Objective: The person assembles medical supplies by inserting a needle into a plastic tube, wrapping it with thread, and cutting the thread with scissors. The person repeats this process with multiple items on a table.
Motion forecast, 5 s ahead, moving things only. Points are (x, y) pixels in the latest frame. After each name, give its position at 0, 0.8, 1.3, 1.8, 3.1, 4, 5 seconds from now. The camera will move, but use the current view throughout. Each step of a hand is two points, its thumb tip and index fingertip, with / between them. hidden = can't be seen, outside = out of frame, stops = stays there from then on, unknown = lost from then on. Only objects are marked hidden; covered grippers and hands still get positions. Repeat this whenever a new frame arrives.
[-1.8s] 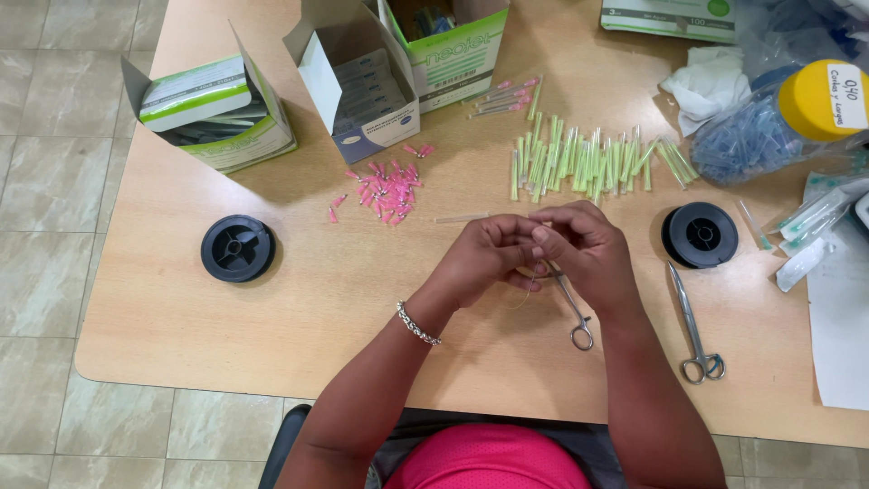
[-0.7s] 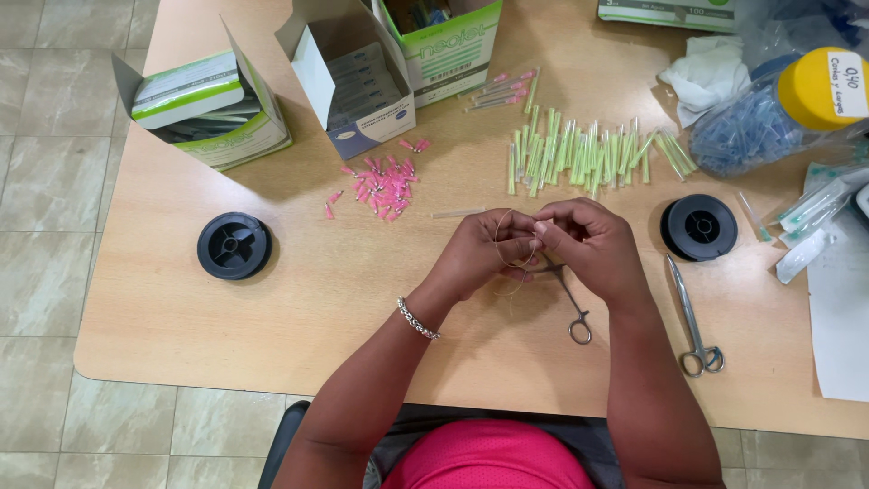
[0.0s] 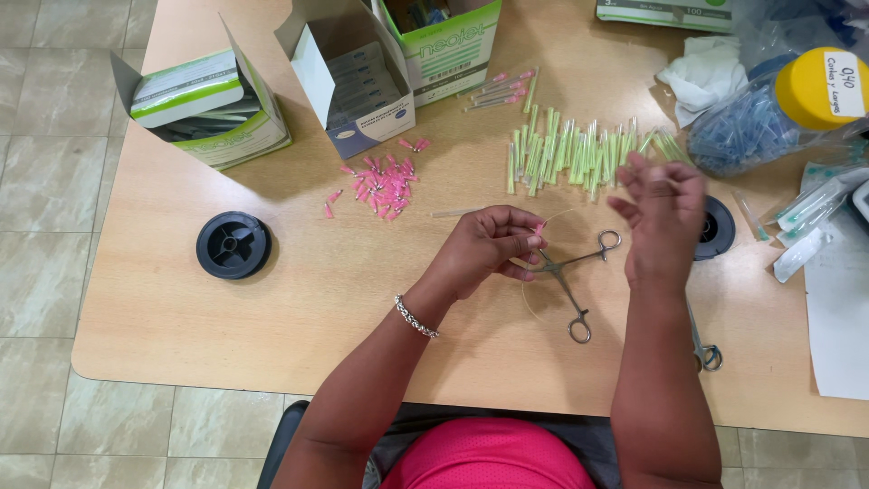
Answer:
steel hemostat forceps: (561, 274) (561, 274) (561, 274) (561, 274) (538, 275) (506, 223) (520, 229)
pink plastic needle hub: (538, 232) (537, 230) (544, 235) (502, 205) (485, 179) (493, 179) (504, 188)
thin steel needle: (543, 246) (534, 247) (537, 254) (510, 234) (515, 174) (523, 175) (533, 182)
thin yellowish thread: (561, 215) (557, 226) (576, 208) (518, 191) hidden (463, 188) (470, 175)
left hand: (539, 244)/(541, 226) (536, 240)/(539, 225) (542, 249)/(544, 233) (503, 203)/(508, 186) (479, 181)/(470, 178) (488, 183)/(478, 182) (501, 189)/(501, 191)
right hand: (660, 169)/(667, 166) (581, 188)/(582, 185) (623, 177)/(626, 178) (596, 180)/(627, 163) (513, 336)/(526, 298) (481, 261)/(497, 261) (493, 276)/(508, 272)

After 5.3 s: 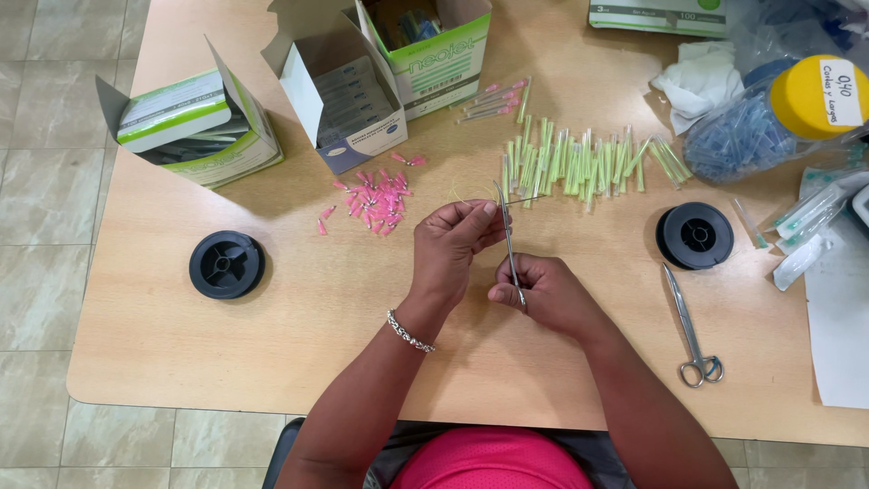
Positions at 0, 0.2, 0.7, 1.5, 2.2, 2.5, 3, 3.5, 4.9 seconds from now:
steel hemostat forceps: (509, 246) (511, 248) (512, 247) (508, 252) (508, 252) (509, 252) (519, 280) (519, 290) (519, 290)
pink plastic needle hub: (493, 206) (493, 207) (494, 208) (490, 213) (494, 212) (492, 213) (469, 192) (508, 215) (247, 179)
thin steel needle: (523, 200) (523, 200) (524, 201) (518, 207) (526, 209) (522, 208) (493, 178) (530, 213) (743, 190)
thin yellowish thread: (463, 189) (461, 189) (461, 190) (460, 194) (457, 186) (461, 189) (443, 169) (474, 201) (496, 191)
left hand: (492, 207)/(492, 207) (493, 208)/(493, 208) (494, 207)/(494, 206) (489, 207)/(498, 212) (492, 207)/(498, 214) (492, 208)/(499, 212) (462, 189)/(472, 191) (504, 214)/(509, 215) (231, 178)/(240, 180)
right hand: (490, 293)/(503, 292) (490, 293)/(502, 291) (490, 290)/(503, 290) (490, 295)/(499, 306) (482, 292)/(497, 300) (490, 295)/(497, 310) (528, 333)/(539, 267) (522, 240)/(534, 213) (710, 188)/(719, 197)

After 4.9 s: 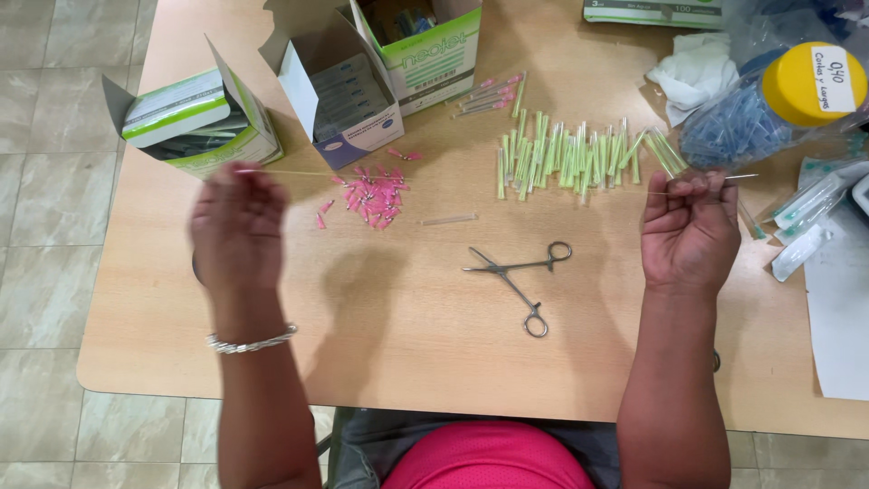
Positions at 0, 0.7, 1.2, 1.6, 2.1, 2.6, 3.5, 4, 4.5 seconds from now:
steel hemostat forceps: (512, 276) (512, 276) (512, 276) (512, 276) (521, 291) (553, 261) (503, 238) stops
thin steel needle: (736, 177) (542, 209) (516, 241) (495, 218) (484, 213) (486, 204) (495, 212) stops
thin yellowish thread: (489, 179) (569, 232) (515, 249) (484, 243) (474, 195) (471, 190) (460, 190) (458, 190) (468, 193)
left hand: (231, 168)/(241, 171) (369, 211)/(368, 202) (508, 245)/(505, 246) (494, 226)/(493, 214) (481, 216)/(482, 208) (481, 212)/(482, 200) (492, 220)/(494, 207) stops
right hand: (703, 175)/(713, 185) (549, 218)/(553, 216) (524, 243)/(526, 236) (544, 276)/(547, 243) (552, 324)/(550, 281) (540, 338)/(522, 287) (541, 285)/(494, 286) (528, 273)/(505, 296) (516, 268)/(517, 296)

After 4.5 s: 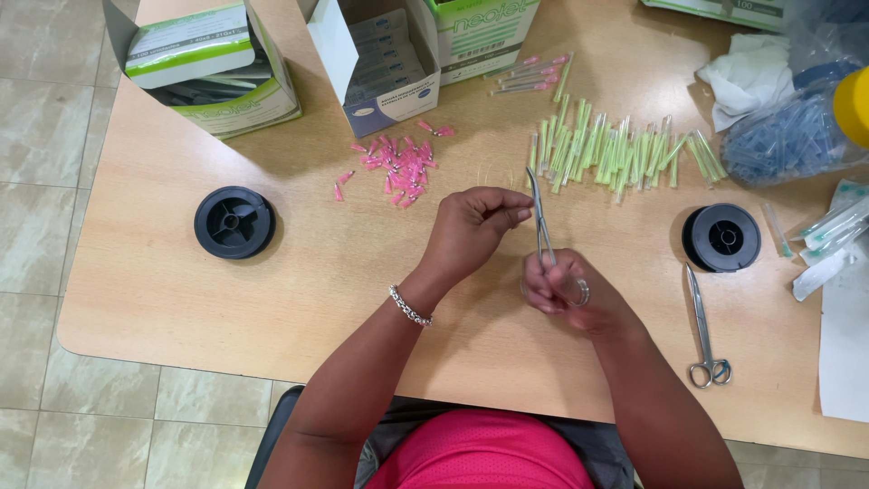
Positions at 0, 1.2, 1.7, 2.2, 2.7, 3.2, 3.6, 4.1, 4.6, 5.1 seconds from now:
steel hemostat forceps: (542, 232) (541, 236) (541, 235) (554, 231) (546, 236) (543, 234) (543, 235) (545, 237) (542, 253) (540, 252)
thin steel needle: (532, 206) (532, 211) (528, 210) (532, 206) (539, 212) (535, 212) (535, 211) (537, 208) (518, 198) (514, 201)
thin yellowish thread: (509, 181) (557, 212) (551, 209) (535, 208) (567, 208) (504, 185) (501, 182) (535, 202) (521, 186) (518, 184)
left hand: (527, 209)/(533, 199) (522, 213)/(533, 210) (524, 215)/(530, 212) (530, 208)/(532, 201) (534, 216)/(535, 206) (527, 217)/(533, 206) (531, 215)/(535, 204) (531, 214)/(535, 202) (511, 200)/(517, 194) (509, 210)/(515, 201)
right hand: (556, 268)/(546, 294) (581, 267)/(531, 294) (582, 256)/(546, 298) (599, 244)/(524, 277) (595, 253)/(525, 289) (575, 252)/(542, 293) (575, 253)/(541, 296) (588, 248)/(523, 292) (518, 301)/(542, 301) (517, 297)/(538, 301)

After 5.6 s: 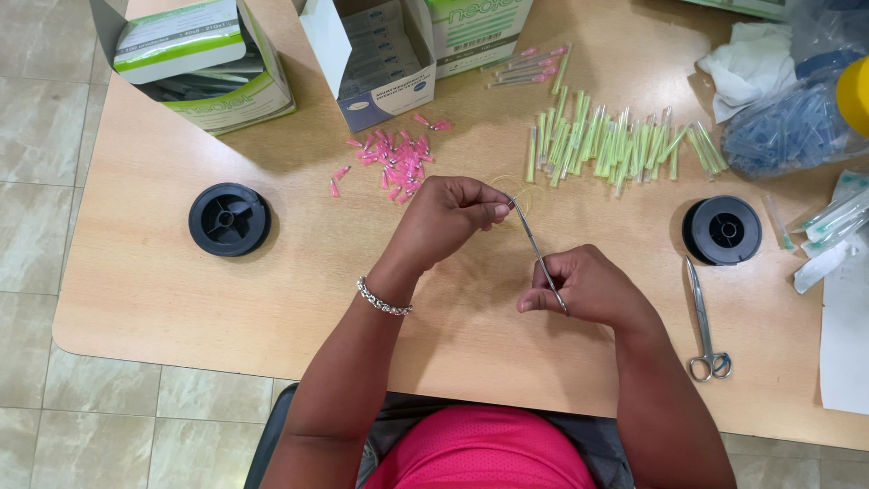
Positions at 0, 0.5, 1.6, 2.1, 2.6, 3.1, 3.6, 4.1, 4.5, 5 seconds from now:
steel hemostat forceps: (536, 251) (538, 254) (538, 287) stops
thin steel needle: (511, 201) (512, 202) (498, 183) (511, 190) (521, 205) (534, 237) (529, 248) (536, 250) (541, 252) (547, 255)
thin yellowish thread: (515, 186) (516, 184) (511, 169) (518, 176) (533, 225) (544, 242) (554, 246) (531, 222) (552, 233) (557, 241)
left hand: (505, 210)/(511, 202) (507, 213)/(514, 204) (495, 193)/(498, 179) (506, 201)/(506, 190) (516, 213)/(515, 202) (537, 248)/(536, 239) (538, 243)/(546, 230) (530, 208)/(534, 188) (544, 246)/(557, 225) (543, 260)/(556, 237)
right hand: (515, 306)/(542, 304) (512, 305)/(539, 303) (549, 354)/(561, 269) (559, 354)/(567, 244) (571, 314)/(573, 297) (548, 223)/(548, 226) (551, 217)/(553, 214) (535, 235)/(537, 229) (564, 222)/(566, 216) (565, 223)/(566, 220)

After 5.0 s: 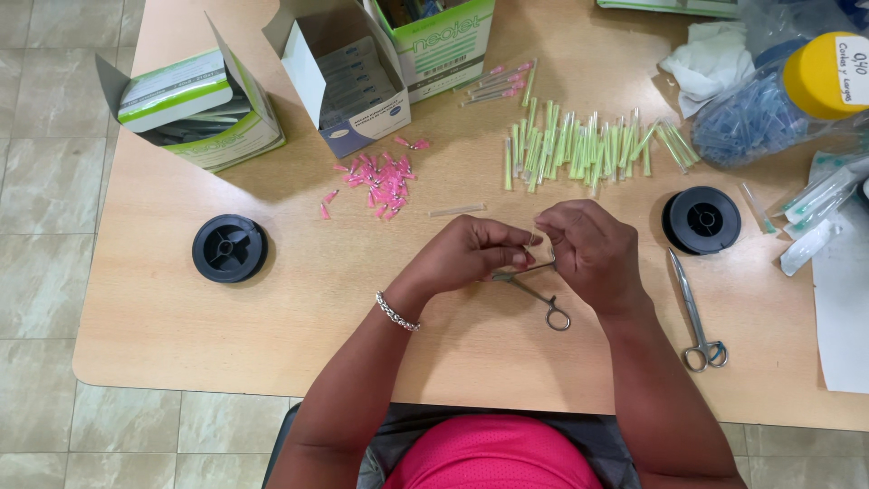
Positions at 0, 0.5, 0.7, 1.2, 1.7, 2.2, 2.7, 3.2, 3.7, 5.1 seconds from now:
thin steel needle: (528, 255) (530, 259) (531, 261) (522, 242) (512, 224) (502, 221) hidden hidden hidden hidden
thin yellowish thread: (535, 240) (518, 222) (537, 239) (524, 226) (510, 203) (500, 195) (515, 205) (530, 215) (528, 212) (516, 273)
left hand: (523, 260)/(535, 238) (515, 232)/(523, 209) (528, 264)/(541, 240) (517, 245)/(531, 229) (510, 218)/(512, 195) (504, 209)/(503, 184) (517, 223)/(516, 191) (512, 230)/(533, 220) (514, 228)/(524, 221) (502, 271)/(505, 205)
right hand: (539, 223)/(540, 220) (533, 228)/(532, 228) (548, 213)/(546, 212) (539, 224)/(536, 223) (532, 218)/(530, 221) (527, 224)/(525, 229) (525, 226)/(526, 234) (526, 227)/(530, 230) (534, 230)/(535, 228) (511, 279)/(500, 258)

